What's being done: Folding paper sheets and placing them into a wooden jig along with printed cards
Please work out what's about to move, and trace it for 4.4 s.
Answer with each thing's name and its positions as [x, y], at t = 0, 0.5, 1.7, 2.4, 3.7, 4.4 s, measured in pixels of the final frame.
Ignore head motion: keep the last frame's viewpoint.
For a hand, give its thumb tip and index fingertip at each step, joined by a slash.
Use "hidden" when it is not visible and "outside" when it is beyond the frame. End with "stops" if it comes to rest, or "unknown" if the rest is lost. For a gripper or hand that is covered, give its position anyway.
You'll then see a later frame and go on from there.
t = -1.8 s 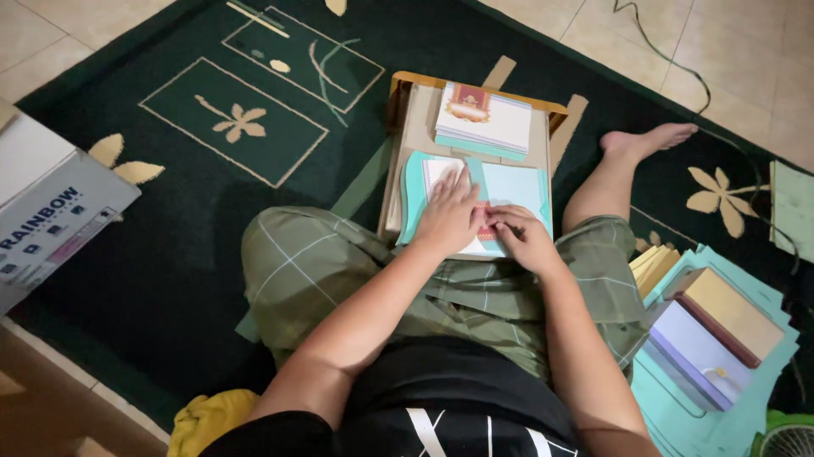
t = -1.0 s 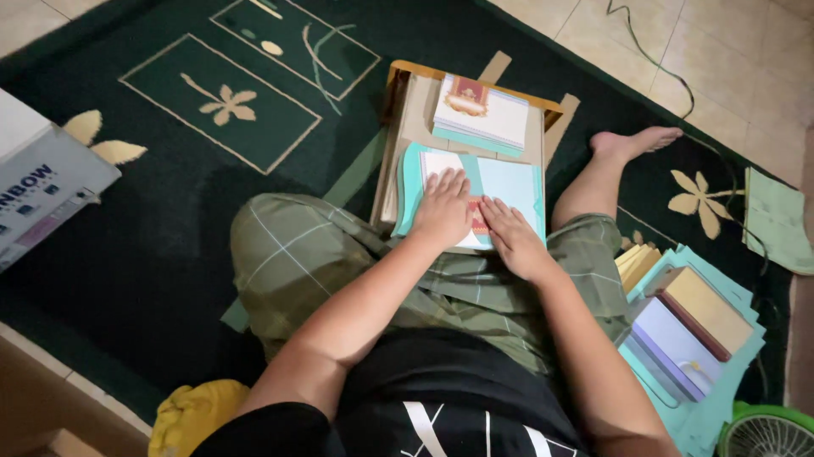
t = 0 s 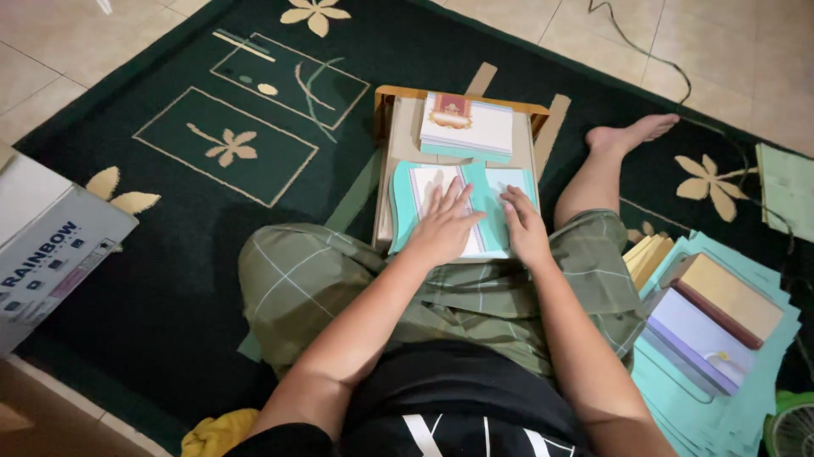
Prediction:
white and turquoise invitation card with red emblem: [458, 207] [460, 205] [438, 210] [449, 211] [477, 185] [467, 112]
left hand: [467, 227]/[484, 216] [461, 221]/[479, 212] [457, 213]/[442, 184] [454, 213]/[440, 187] [446, 188]/[450, 180] [430, 120]/[421, 104]
right hand: [507, 205]/[499, 195] [510, 205]/[492, 202] [460, 214]/[455, 184] [451, 193]/[452, 166] [497, 209]/[509, 189] [501, 130]/[512, 128]

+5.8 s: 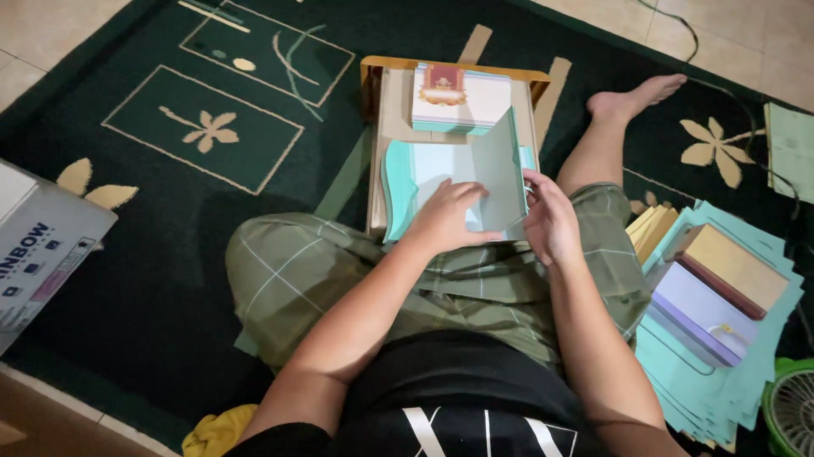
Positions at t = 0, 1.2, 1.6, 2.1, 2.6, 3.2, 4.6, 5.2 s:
white and turquoise invitation card with red emblem: [483, 184] [484, 186] [487, 173] [434, 193] [446, 195] [448, 194] [446, 198] [447, 185]
left hand: [501, 239]/[489, 194] [481, 203]/[487, 196] [465, 201]/[480, 183] [440, 188]/[435, 136] [449, 199]/[448, 174] [443, 197]/[441, 172] [460, 231]/[487, 199] [409, 158]/[404, 149]
right hand: [542, 183]/[524, 169] [487, 219]/[492, 194] [497, 211]/[508, 182] [471, 224]/[467, 221] [455, 186]/[455, 158] [449, 193]/[449, 162] [528, 183]/[551, 162] [510, 195]/[513, 172]

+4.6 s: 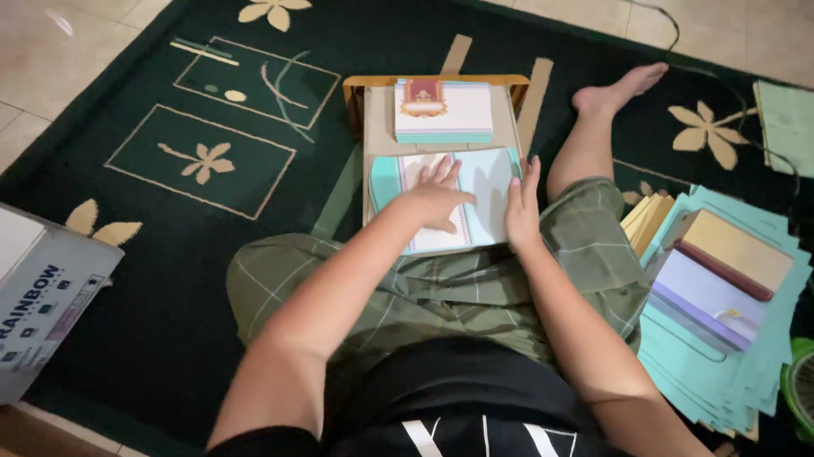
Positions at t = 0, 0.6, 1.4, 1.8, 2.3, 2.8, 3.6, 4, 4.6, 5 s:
left hand: [455, 232]/[479, 198] [397, 165]/[391, 157] [450, 210]/[443, 184] [443, 214]/[439, 188] [443, 216]/[439, 189] [444, 214]/[436, 185] [441, 211]/[437, 184] [432, 206]/[430, 182] [452, 216]/[460, 210] [445, 206]/[449, 205]
right hand: [516, 179]/[537, 156] [499, 192]/[501, 169] [466, 228]/[454, 203] [450, 196]/[443, 171] [449, 202]/[443, 173] [466, 222]/[453, 195] [459, 216]/[447, 188] [455, 200]/[452, 173] [491, 198]/[481, 198] [469, 218]/[457, 215]

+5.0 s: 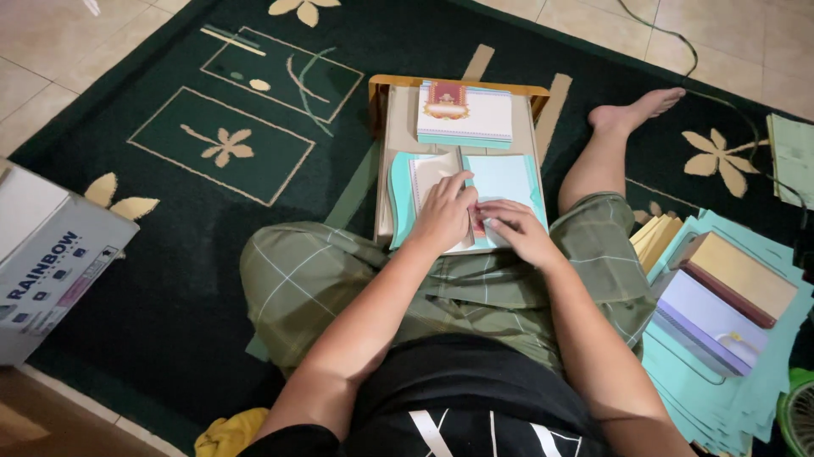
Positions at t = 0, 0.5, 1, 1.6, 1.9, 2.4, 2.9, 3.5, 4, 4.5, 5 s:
white and turquoise invitation card with red emblem: [450, 201] [446, 201] [448, 204] [447, 203] [446, 205] [445, 202] [446, 202] [436, 196] [477, 197] [483, 116] [468, 108]
left hand: [464, 206]/[469, 205] [458, 204]/[459, 185] [457, 201]/[450, 180] [457, 201]/[448, 180] [456, 202]/[450, 180] [453, 201]/[447, 180] [482, 226]/[478, 197] [460, 224]/[468, 203] [446, 181]/[430, 170] [440, 140]/[427, 105] [481, 211]/[477, 188]
right hand: [488, 219]/[476, 215] [477, 234]/[481, 199] [458, 198]/[458, 170] [457, 193]/[459, 167] [468, 224]/[465, 194] [457, 182]/[460, 158] [492, 222]/[492, 192] [506, 214]/[497, 196] [520, 217]/[516, 216] [527, 144]/[522, 150] [518, 210]/[535, 187]

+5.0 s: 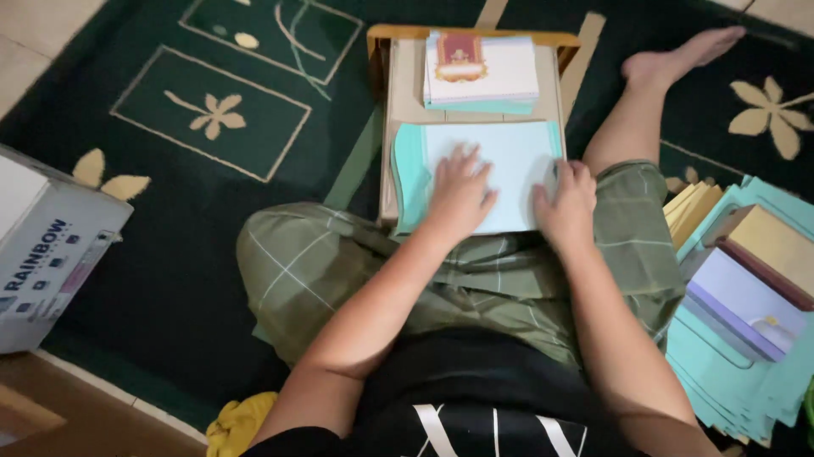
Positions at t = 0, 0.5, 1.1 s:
left hand: [496, 192]/[492, 166] [503, 208]/[498, 174] [486, 162]/[496, 162]
right hand: [538, 188]/[559, 162] [544, 208]/[572, 188] [498, 231]/[538, 161]

